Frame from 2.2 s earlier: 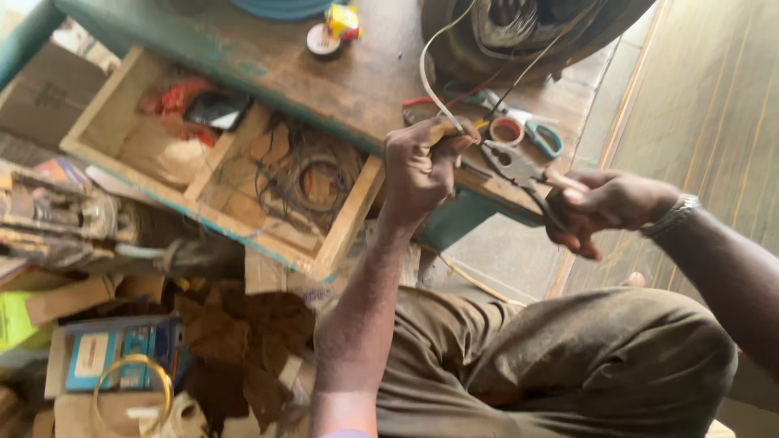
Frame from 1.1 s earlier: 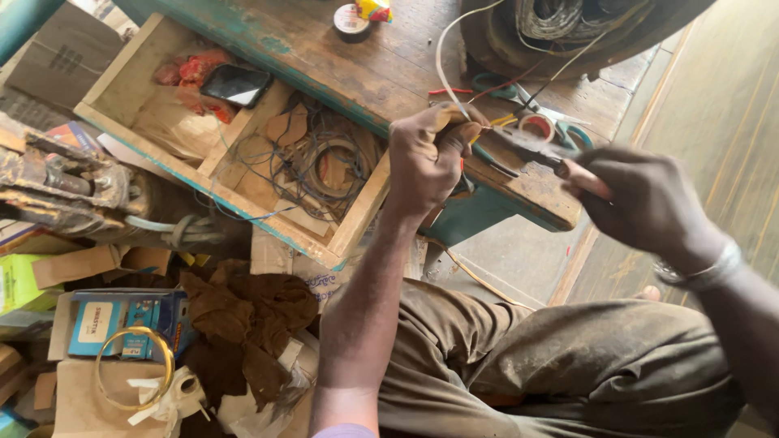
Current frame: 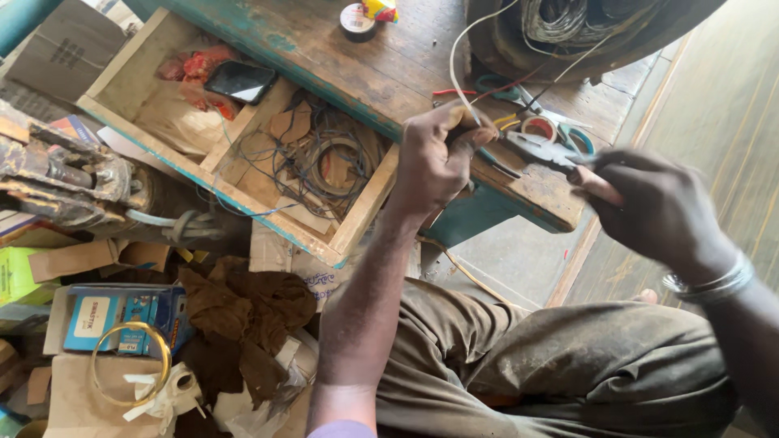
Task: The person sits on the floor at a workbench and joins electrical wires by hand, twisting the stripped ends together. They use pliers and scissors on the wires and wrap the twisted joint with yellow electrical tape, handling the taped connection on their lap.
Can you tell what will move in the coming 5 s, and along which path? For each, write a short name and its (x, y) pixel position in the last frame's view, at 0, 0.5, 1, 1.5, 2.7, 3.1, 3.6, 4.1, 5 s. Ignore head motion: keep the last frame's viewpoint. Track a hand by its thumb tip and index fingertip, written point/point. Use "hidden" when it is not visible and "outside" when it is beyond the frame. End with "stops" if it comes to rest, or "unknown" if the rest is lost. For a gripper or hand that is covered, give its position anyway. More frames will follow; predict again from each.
combination pliers with pink and black handles: (562, 162) (705, 127) (627, 70) (666, 60) stops
teal-handled wire cutters: (497, 163) (497, 163) (497, 163) (492, 123) (630, 110) (551, 140) (535, 145) (529, 151) (577, 133)
white motor lead wire: (453, 63) (467, 70) (425, 64) (423, 50) (424, 39) (445, 44) (452, 51) (465, 43) (407, 27)
left hand: (486, 130)/(490, 130) (501, 165)/(510, 140) (464, 146)/(469, 128) (469, 134)/(469, 126) (470, 104)/(466, 100) (496, 110)/(494, 99) (501, 116)/(497, 104) (502, 118)/(499, 105) (445, 92)/(446, 92)
right hand: (570, 201)/(587, 187) (687, 163)/(671, 163) (612, 80)/(634, 60) (497, 174)/(501, 148) (622, 171)/(587, 154) (544, 211)/(497, 161) (533, 212)/(496, 161) (503, 182)/(487, 172) (565, 175)/(579, 141)

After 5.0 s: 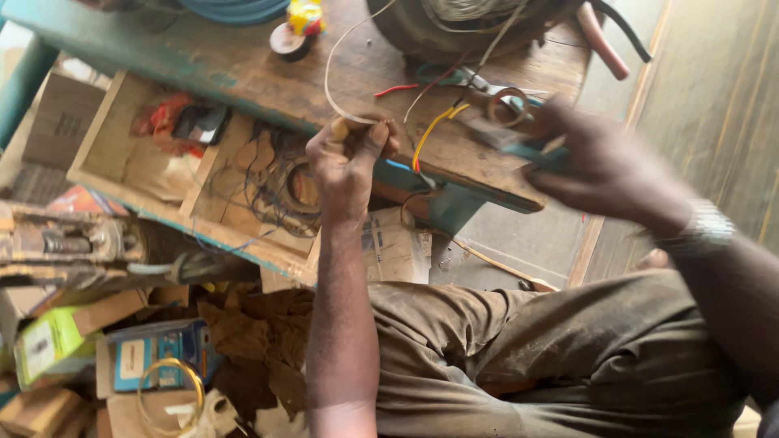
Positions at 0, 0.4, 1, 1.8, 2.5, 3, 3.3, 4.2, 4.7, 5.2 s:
combination pliers with pink and black handles: (602, 30) (602, 30) (597, 27) outside (517, 158) (508, 157) (514, 158) (520, 199) (569, 134) (374, 151)
teal-handled wire cutters: (517, 146) (454, 145) stops
white motor lead wire: (327, 71) (345, 75) (364, 80) (368, 82) (381, 78) (387, 81) (385, 83) (403, 80) (354, 89) (309, 70)
left hand: (382, 124)/(385, 121) (407, 133)/(408, 122) (406, 128)/(411, 146) (407, 157)/(408, 148) (431, 140)/(430, 136) (436, 143)/(436, 142) (434, 142)/(434, 141) (438, 158)/(444, 154) (402, 164)/(393, 147) (318, 121)/(330, 99)
right hand: (527, 177)/(537, 139) (467, 162)/(462, 129) (570, 43)/(599, 19) (683, 50)/(693, 19) (548, 174)/(550, 129) (550, 172)/(549, 145) (539, 174)/(556, 141) (553, 227)/(547, 238) (586, 185)/(601, 167) (451, 176)/(434, 142)

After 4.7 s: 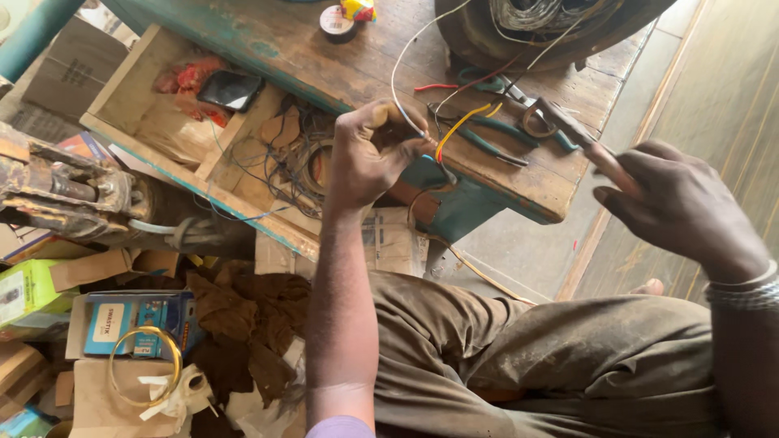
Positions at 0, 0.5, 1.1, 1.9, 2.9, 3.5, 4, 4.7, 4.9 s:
combination pliers with pink and black handles: (588, 144) (435, 117) (411, 62) outside stops
teal-handled wire cutters: (481, 131) (481, 131) (481, 131) (481, 131) (456, 113) (382, 79) (337, 57) stops
teal-handled scissors: (517, 97) (517, 97) (517, 97) (517, 97) (443, 80) (441, 72) (440, 66) (428, 72) (428, 72)
white motor lead wire: (396, 67) (360, 38) (363, 57) (390, 59) (389, 84) (395, 78) (391, 63) (466, 79) (488, 79)
cable with yellow and blue wire ends: (439, 155) (439, 155) (439, 155) (439, 155) (439, 155) (439, 155) (439, 155) (499, 168) (506, 144)
left hand: (429, 147)/(423, 130) (360, 88)/(373, 71) (388, 104)/(388, 86) (420, 133)/(418, 112) (418, 140)/(416, 118) (430, 145)/(423, 122) (416, 147)/(407, 129) (467, 192)/(500, 171) (497, 191)/(523, 165)
right hand: (594, 199)/(609, 184) (471, 168)/(459, 134) (420, 147)/(419, 139) (524, 168)/(526, 131) (442, 156)/(441, 121) unknown

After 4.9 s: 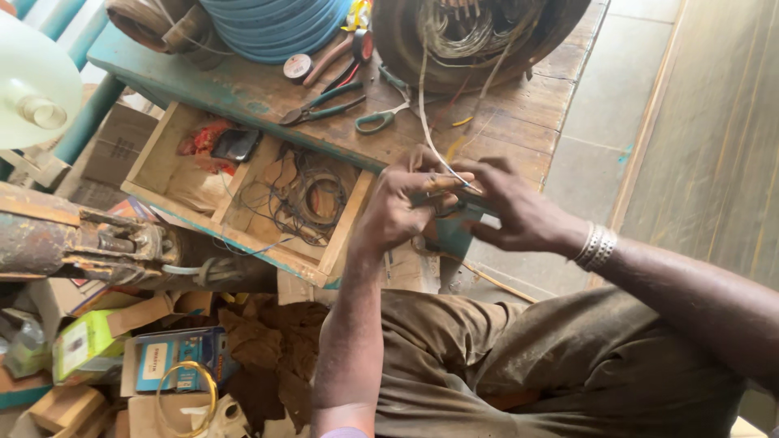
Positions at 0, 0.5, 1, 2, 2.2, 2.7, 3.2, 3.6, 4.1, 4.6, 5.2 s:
white motor lead wire: (421, 107) (415, 112) (396, 118) hidden hidden (473, 65) (478, 56) (472, 54) (471, 55) (470, 56) (484, 56)
cable with yellow and blue wire ends: (450, 158) (473, 176) (460, 184) (407, 174) (394, 171) (436, 126) (434, 124) (434, 120) (431, 123) (425, 168) (428, 173)
left hand: (450, 200)/(465, 175) (471, 185)/(452, 171) (435, 181)/(429, 171) (423, 155)/(419, 144) (404, 150)/(400, 143) (427, 147)/(427, 138) (427, 139)/(424, 132) (430, 132)/(425, 134) (426, 134)/(425, 127) (426, 142)/(437, 144) (427, 147)/(431, 134)
right hand: (470, 224)/(456, 174) (463, 222)/(462, 219) (453, 225)/(437, 215) (408, 166)/(379, 130) (431, 140)/(420, 117) (452, 132)/(446, 116) (456, 134)/(441, 116) (448, 128)/(431, 110) (436, 125)/(429, 111) (437, 127)/(432, 117) (443, 138)/(431, 125)

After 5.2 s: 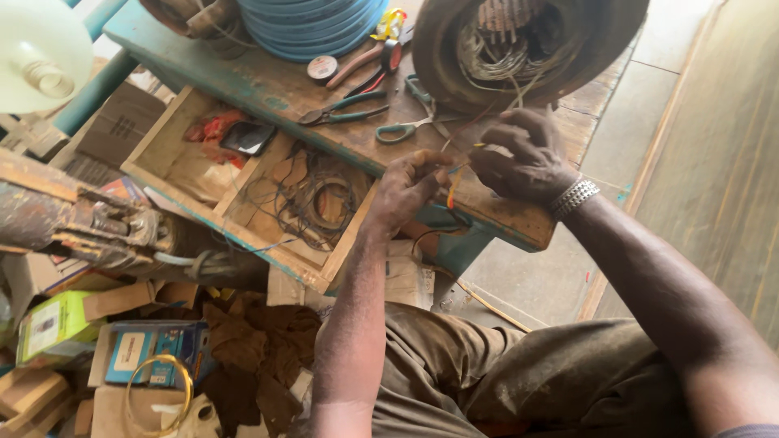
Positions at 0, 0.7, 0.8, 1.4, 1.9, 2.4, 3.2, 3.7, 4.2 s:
black tape roll with red inner core: hidden hidden hidden (413, 139) (489, 165) (509, 163) (502, 166) (504, 157) (497, 165)
white motor lead wire: (516, 92) (529, 91) (529, 91) (529, 91) (529, 91) (535, 99) (535, 108) stops
cable with yellow and blue wire ends: (450, 198) (472, 196) (472, 196) (472, 196) (472, 196) (471, 207) (477, 204) (476, 204) (473, 211)
left hand: (448, 172)/(452, 160) (416, 17)/outside (428, 11)/(404, 2) (439, 120)/(418, 105) (507, 182)/(482, 140) (486, 165)/(484, 151) (500, 171)/(490, 150) (480, 164)/(478, 154) (475, 159)/(476, 155)
right hand: (466, 165)/(458, 152) (494, 140)/(509, 77) (494, 134)/(512, 70) (475, 170)/(510, 88) (477, 189)/(490, 138) (500, 186)/(507, 132) (493, 188)/(519, 157) (491, 190)/(501, 168) (492, 190)/(501, 167)

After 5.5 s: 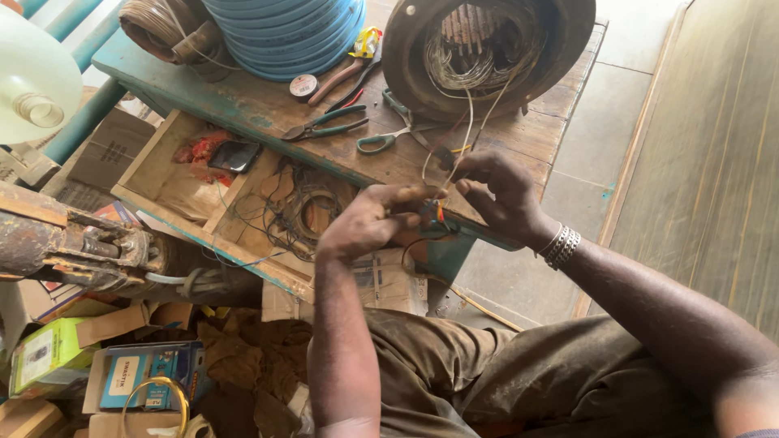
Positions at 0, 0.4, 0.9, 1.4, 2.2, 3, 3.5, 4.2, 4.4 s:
black tape roll with red inner core: (448, 158) (481, 110) (470, 107) (458, 155) (454, 158) (453, 161) (451, 162) (432, 137) (424, 147)
white motor lead wire: (470, 122) (505, 76) (519, 69) (514, 83) (514, 87) (514, 89) (513, 88) (502, 66) (496, 66)
cable with yellow and blue wire ends: (439, 212) (464, 212) (440, 195) (426, 208) (429, 221) (430, 218) (430, 218) hidden hidden
left hand: (416, 221)/(438, 198) (451, 202)/(469, 184) (442, 163)/(447, 161) (431, 160)/(431, 150) (437, 165)/(434, 147) (436, 165)/(429, 148) (437, 167)/(438, 159) (442, 167)/(436, 166) (439, 159)/(428, 150)
right hand: (454, 182)/(452, 157) (501, 111)/(495, 78) (501, 86)/(484, 69) (459, 168)/(463, 132) (457, 181)/(462, 161) (460, 184)/(462, 169) (462, 185)/(464, 165) (441, 143)/(465, 91) (444, 133)/(468, 85)

